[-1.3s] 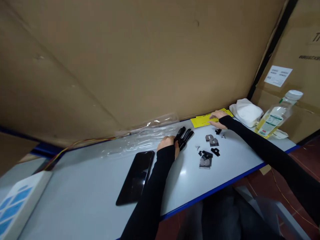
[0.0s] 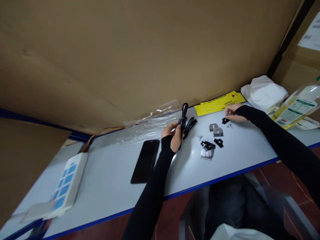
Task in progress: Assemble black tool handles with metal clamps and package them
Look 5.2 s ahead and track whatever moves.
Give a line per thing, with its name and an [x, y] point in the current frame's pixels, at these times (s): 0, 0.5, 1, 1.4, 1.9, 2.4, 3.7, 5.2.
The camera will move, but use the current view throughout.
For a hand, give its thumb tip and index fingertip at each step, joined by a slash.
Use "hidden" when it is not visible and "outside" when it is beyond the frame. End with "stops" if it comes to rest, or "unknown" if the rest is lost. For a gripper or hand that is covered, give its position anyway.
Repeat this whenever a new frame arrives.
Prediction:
black spokeshave handle: [185, 129] [191, 128] [198, 127] [196, 126] [202, 127] [201, 132] [199, 132] [202, 133]
slotted metal blade: [218, 133] [218, 133] [214, 131] [212, 127] [201, 127] [197, 130] [197, 133] hidden
black clamp cap: [218, 142] [218, 142] [218, 142] [218, 142] [218, 142] [218, 142] [218, 142] [204, 130]
right hand: [226, 118]/[227, 117] [218, 128]/[219, 119] [218, 132]/[215, 127] [215, 121]/[220, 120] [201, 123]/[210, 123] [201, 129]/[205, 126] [204, 128]/[202, 127] [203, 132]/[206, 128]

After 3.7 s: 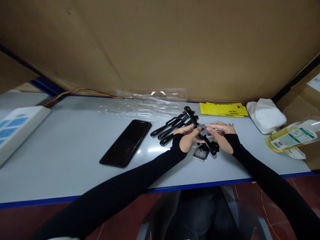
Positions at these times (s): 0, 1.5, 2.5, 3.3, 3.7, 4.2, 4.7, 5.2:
black clamp cap: [215, 146] [206, 130] [205, 131] [204, 136] [204, 136] [204, 136] [205, 135] hidden
small silver screw: hidden hidden hidden hidden hidden [226, 119] [205, 132] hidden
right hand: [208, 127]/[204, 126] [205, 131]/[207, 128] [206, 131]/[205, 128] [231, 125]/[231, 122] [231, 128]/[230, 127] [224, 119]/[224, 122] [204, 133]/[207, 135] [204, 135]/[204, 135]

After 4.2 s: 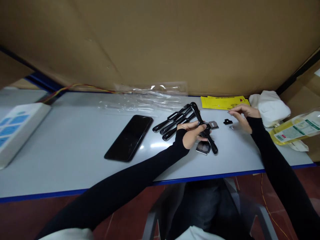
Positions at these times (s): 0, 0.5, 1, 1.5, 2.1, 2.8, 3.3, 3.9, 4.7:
small silver screw: [229, 112] [208, 125] hidden hidden hidden [206, 129] [207, 130] [206, 127] hidden
right hand: [227, 113]/[227, 115] [206, 126]/[210, 129] [206, 128]/[207, 129] [208, 128]/[214, 136] [206, 130]/[203, 128] [207, 134]/[210, 134] [209, 135]/[207, 128] [207, 136]/[209, 134] [213, 133]/[206, 129]

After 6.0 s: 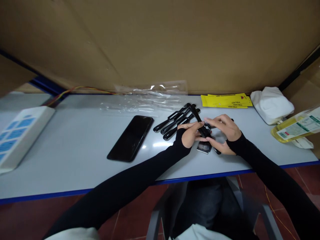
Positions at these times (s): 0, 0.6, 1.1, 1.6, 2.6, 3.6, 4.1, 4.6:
black spokeshave handle: [205, 129] [206, 130] [206, 130] [208, 130] [208, 130] [214, 125] [214, 124] [221, 113]
black clamp cap: [206, 128] [208, 128] [207, 127] [211, 129] [212, 127] hidden hidden [222, 115]
left hand: [206, 122]/[206, 125] [207, 122]/[206, 126] [208, 122]/[206, 126] [213, 125]/[210, 127] [214, 124]/[211, 126] [195, 108]/[195, 109] unknown
right hand: [210, 135]/[209, 128] [211, 135]/[219, 136] [212, 132]/[209, 131] [210, 131]/[210, 127] [206, 132]/[207, 125] [214, 118]/[213, 122] [211, 120]/[214, 120] [219, 121]/[219, 110]

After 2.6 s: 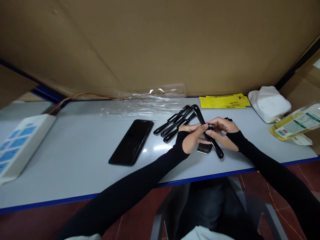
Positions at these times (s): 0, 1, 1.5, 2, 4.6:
black spokeshave handle: [207, 131] [213, 125] [213, 125] [219, 114] [200, 140]
black clamp cap: [210, 128] hidden hidden [220, 116] [202, 140]
clear plastic blister tray: [141, 108] [141, 108] hidden hidden [208, 143]
left hand: [212, 124]/[210, 127] [193, 110]/[193, 111] unknown
right hand: [205, 133]/[206, 126] [212, 119]/[212, 123] [209, 121]/[212, 121] [218, 121]/[217, 111] unknown

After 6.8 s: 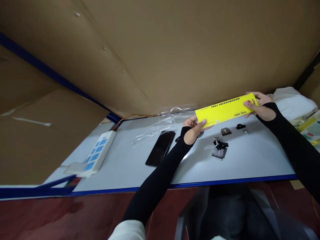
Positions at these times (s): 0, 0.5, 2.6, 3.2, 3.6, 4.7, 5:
black spokeshave handle: hidden hidden [202, 124] [209, 135] [206, 129] [209, 125] [208, 127]
slotted metal blade: [226, 131] [226, 131] [225, 132] [226, 129] [222, 121] [214, 124] [212, 124]
yellow backing card: [226, 110] [225, 112] [241, 115] stops
left hand: [207, 119]/[204, 111] [206, 117]/[202, 106] [202, 122]/[200, 122] [216, 129]/[213, 127] [205, 122]/[207, 119] [212, 126]/[207, 118] [210, 125]/[207, 119]
right hand: [243, 103]/[247, 93] [242, 111]/[250, 102] [224, 131]/[224, 123] [225, 130]/[226, 127] [218, 119]/[225, 121] [210, 126]/[212, 128] [210, 131]/[208, 126]

